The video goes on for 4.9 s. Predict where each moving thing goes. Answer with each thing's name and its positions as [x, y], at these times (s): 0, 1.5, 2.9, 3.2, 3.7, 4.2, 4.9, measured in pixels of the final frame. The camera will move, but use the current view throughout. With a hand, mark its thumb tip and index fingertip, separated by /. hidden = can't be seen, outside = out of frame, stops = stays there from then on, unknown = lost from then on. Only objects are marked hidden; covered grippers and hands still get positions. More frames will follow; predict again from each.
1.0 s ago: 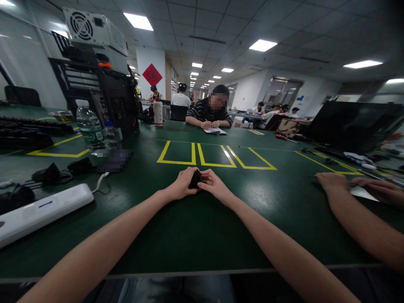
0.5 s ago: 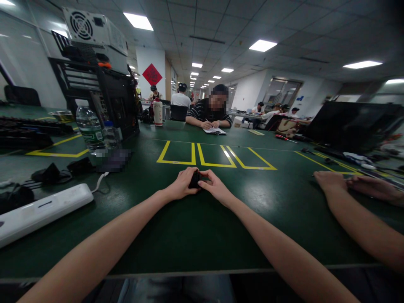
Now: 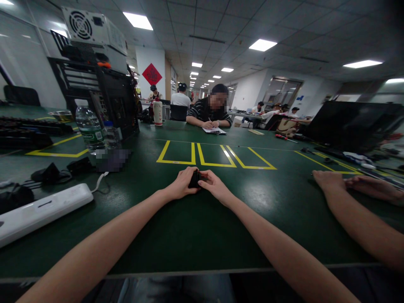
black computer mouse: [195, 179] [194, 180] [131, 213] [103, 215] stops
left hand: [199, 189]/[200, 171] [200, 188]/[201, 170] [139, 224]/[140, 196] [109, 226]/[113, 196] [111, 225]/[111, 188] [110, 223]/[112, 197] [112, 224]/[115, 199]
right hand: [200, 183]/[199, 175] [200, 182]/[201, 173] [132, 221]/[138, 205] [101, 222]/[112, 206] [103, 220]/[114, 206] [102, 218]/[114, 202] [104, 220]/[108, 205]

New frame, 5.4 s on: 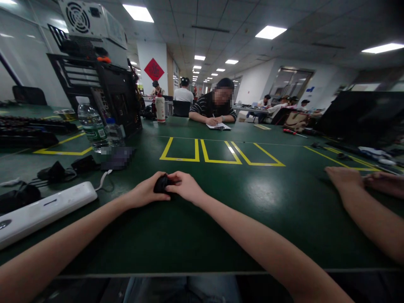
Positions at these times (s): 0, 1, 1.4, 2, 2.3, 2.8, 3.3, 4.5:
black computer mouse: [162, 184] [202, 175] stops
left hand: [169, 197]/[169, 176] [208, 188]/[207, 167] stops
right hand: [167, 190]/[167, 178] [207, 177]/[206, 172] [207, 175]/[207, 172] [206, 180]/[207, 172] [207, 175]/[206, 171] [208, 175]/[207, 173] [207, 181]/[207, 173] [207, 175]/[205, 172]

